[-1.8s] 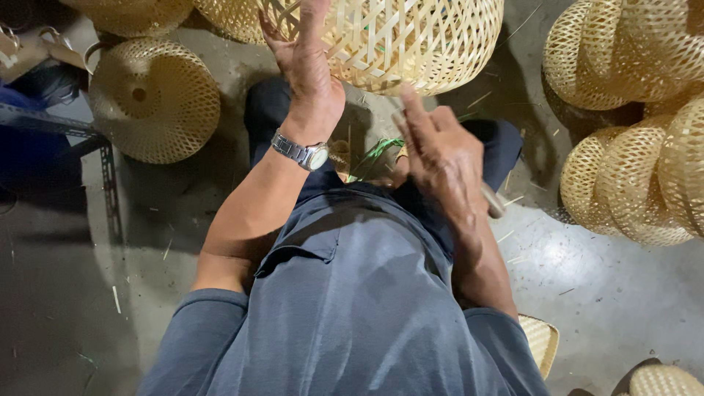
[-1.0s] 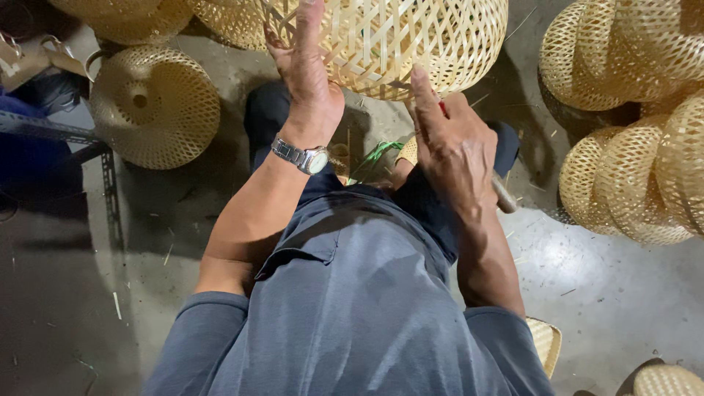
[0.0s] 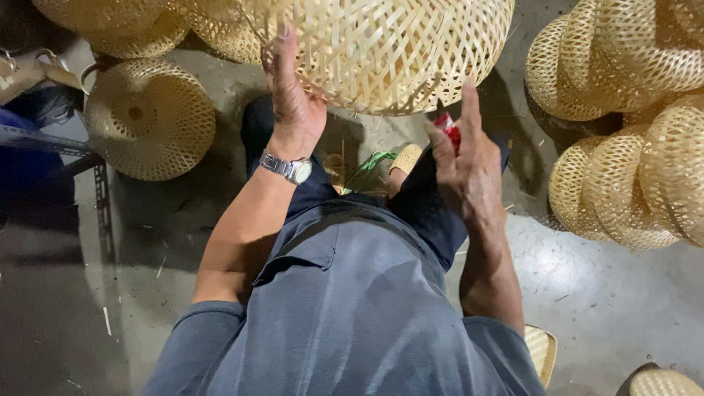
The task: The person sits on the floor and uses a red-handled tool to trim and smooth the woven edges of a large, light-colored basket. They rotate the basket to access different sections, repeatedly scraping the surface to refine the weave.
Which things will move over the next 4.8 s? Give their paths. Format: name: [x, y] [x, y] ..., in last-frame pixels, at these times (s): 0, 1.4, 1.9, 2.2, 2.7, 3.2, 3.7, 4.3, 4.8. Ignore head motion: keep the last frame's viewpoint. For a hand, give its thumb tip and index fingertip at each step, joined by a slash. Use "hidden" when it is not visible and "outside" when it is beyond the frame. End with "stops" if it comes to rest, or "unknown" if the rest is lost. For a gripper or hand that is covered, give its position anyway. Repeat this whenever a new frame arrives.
large woven bamboo basket: [385, 46] [382, 52] [379, 55] [378, 56] [383, 61] [368, 82] [376, 87] [371, 90] [366, 115]
red-handled knife: [449, 134] [519, 147] [461, 111] [507, 135] [472, 134] [481, 133] [504, 131] [483, 145] [467, 154]
left hand: [281, 47]/[290, 20] [267, 57]/[270, 21] [268, 65]/[254, 27] [270, 65]/[247, 28] [268, 59]/[261, 38] [273, 47]/[269, 23] [273, 48]/[290, 17] [277, 69]/[298, 57] [380, 98]/[394, 52]
right hand: [431, 132]/[475, 85] [442, 101]/[438, 57] [441, 114]/[456, 53] [439, 118]/[441, 57] [430, 117]/[421, 80] [431, 138]/[395, 118] [418, 132]/[393, 111] [420, 121]/[398, 93] [421, 153]/[387, 128]

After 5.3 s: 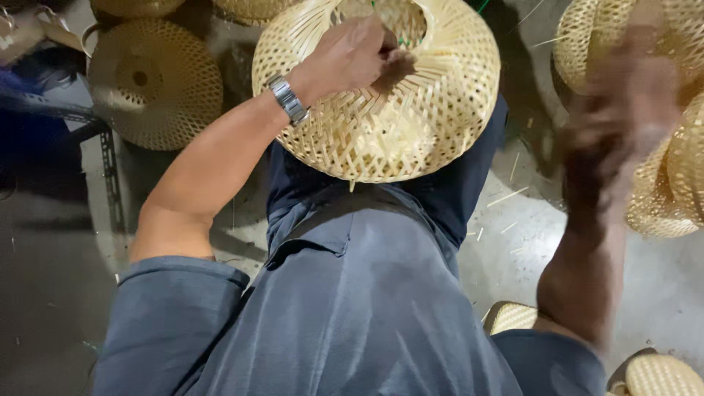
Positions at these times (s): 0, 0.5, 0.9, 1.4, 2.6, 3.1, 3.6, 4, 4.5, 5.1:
large woven bamboo basket: [377, 86] [424, 51] [382, 72] [370, 65] [387, 57] [394, 55] [391, 67] [394, 74] [391, 72] [388, 77]
red-handled knife: [600, 137] [504, 148] [561, 152] [469, 136] [480, 201] [464, 161] [463, 147] [495, 156] [511, 159] [533, 149]
left hand: [389, 40]/[382, 57] [410, 13]/[390, 44] [410, 68]/[398, 72] [411, 94]/[410, 85] [396, 63]/[393, 34] [318, 14]/[347, 7] [322, 9]/[354, 0] [327, 9]/[362, 7] [340, 2]/[358, 8] outside/[366, 5]
right hand: [595, 73]/[645, 24] [504, 123]/[491, 109] [539, 121]/[538, 119] [438, 121]/[463, 92] [486, 181]/[509, 144] [445, 165]/[496, 112] [440, 163]/[481, 82] [443, 155]/[439, 100] [447, 154]/[433, 109] [462, 125]/[474, 117]

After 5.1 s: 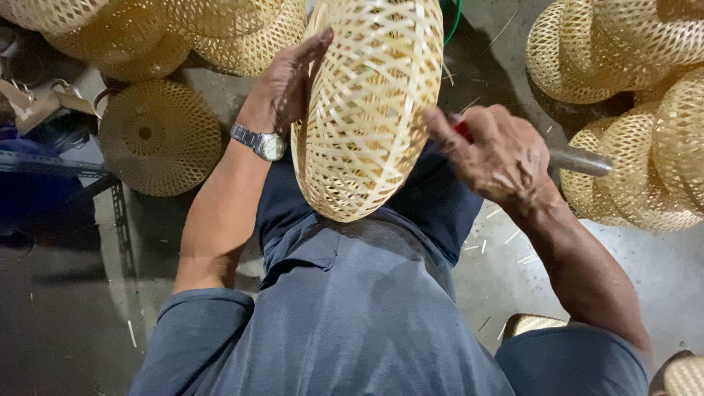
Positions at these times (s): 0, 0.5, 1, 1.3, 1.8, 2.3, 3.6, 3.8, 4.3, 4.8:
large woven bamboo basket: [368, 101] [352, 84] [347, 85] [350, 88] [352, 87] [354, 82] [350, 94] [352, 93] [348, 98] [347, 97]
red-handled knife: [512, 145] [464, 140] [453, 132] [457, 141] [511, 168] [442, 149] [394, 167] [419, 183] [407, 172] [398, 168]
left hand: [322, 38]/[339, 43] [325, 37]/[329, 39] [331, 45]/[328, 38] [332, 48]/[328, 39] [294, 43]/[306, 44] [275, 43]/[309, 19] [256, 48]/[312, 26] [258, 49]/[314, 28] [253, 55]/[309, 30] [255, 52]/[305, 27]
right hand: [441, 133]/[452, 125] [448, 146]/[475, 83] [433, 140]/[465, 73] [433, 136]/[435, 90] [531, 77]/[535, 59] [428, 136]/[423, 121] [381, 176]/[395, 120] [380, 173]/[374, 133] [386, 174]/[408, 124] [381, 170]/[399, 114]

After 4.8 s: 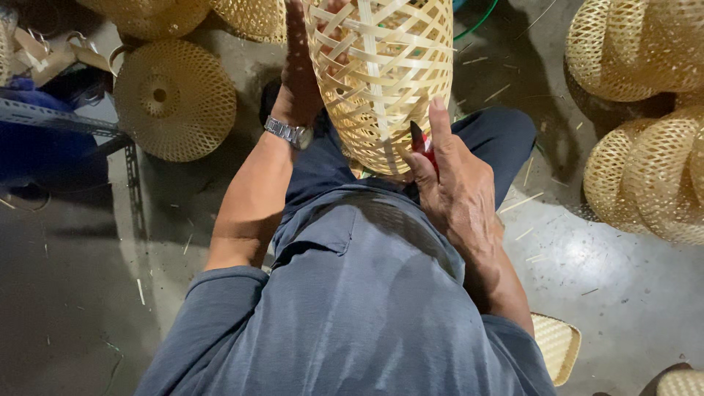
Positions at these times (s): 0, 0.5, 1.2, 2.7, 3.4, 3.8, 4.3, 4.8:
large woven bamboo basket: [380, 75] hidden hidden [384, 78] [384, 71] [390, 71] [382, 58] [399, 52]
red-handled knife: [430, 157] [458, 178] [442, 160] [531, 157] [438, 138] [442, 125] [441, 187] [469, 164]
right hand: [410, 158]/[440, 99] [414, 158]/[413, 122] [419, 160]/[454, 103] [447, 143]/[427, 120] [420, 138]/[459, 81] [427, 133]/[453, 83] [433, 136]/[432, 132] [497, 111]/[468, 109]

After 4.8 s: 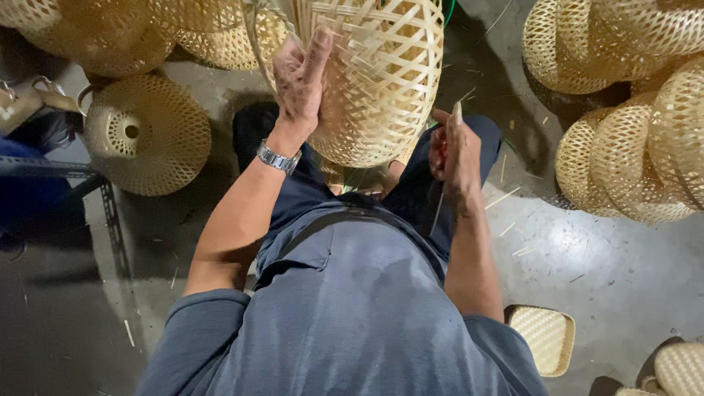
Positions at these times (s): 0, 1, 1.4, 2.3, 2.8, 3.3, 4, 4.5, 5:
large woven bamboo basket: [354, 68] [331, 66] [321, 60] [280, 68] [268, 66] [268, 71] [267, 78] [272, 85] [247, 86]
red-handled knife: [441, 165] [439, 133] [432, 135] [440, 145] [392, 102] [382, 98] [421, 116] [409, 117] [415, 117]
left hand: [326, 42]/[313, 65] [356, 84]/[323, 81] [360, 103]/[331, 89] [359, 133]/[320, 86] [338, 117]/[332, 86] [348, 129]/[339, 95] [349, 157]/[315, 125] [345, 119]/[314, 100] [350, 88]/[332, 56]
right hand: [458, 112]/[433, 112] [411, 113]/[426, 92] [408, 120]/[423, 91] [429, 100]/[445, 62] [364, 99]/[397, 42] [376, 92]/[383, 50] [387, 103]/[426, 53] [378, 114]/[390, 63] [403, 122]/[420, 71]

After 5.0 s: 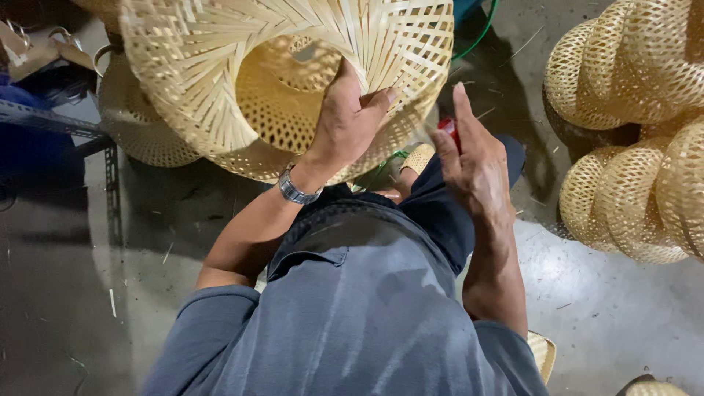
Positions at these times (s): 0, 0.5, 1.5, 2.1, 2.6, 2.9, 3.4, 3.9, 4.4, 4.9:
large woven bamboo basket: [292, 68] [278, 70] [292, 68] [270, 62] [266, 61] [288, 66] [324, 75] [339, 88] stops
red-handled knife: [449, 132] [432, 112] [430, 114] [434, 104] [431, 103] [418, 93] [441, 131] [444, 147] [443, 150] [464, 146]
left hand: [393, 92]/[382, 56] [384, 104]/[350, 58] [389, 98]/[375, 56] [382, 99]/[380, 55] [384, 100]/[380, 58] [381, 99]/[367, 50] [373, 109]/[375, 93] [385, 116]/[356, 113] [387, 121]/[382, 112] [386, 121]/[358, 122]
right hand: [435, 135]/[463, 88] [422, 121]/[456, 57] [415, 118]/[448, 60] [418, 113]/[462, 44] [411, 112]/[448, 43] [406, 106]/[419, 49] [419, 131]/[462, 76] [425, 146]/[472, 98] [425, 152]/[463, 103] [456, 145]/[469, 106]

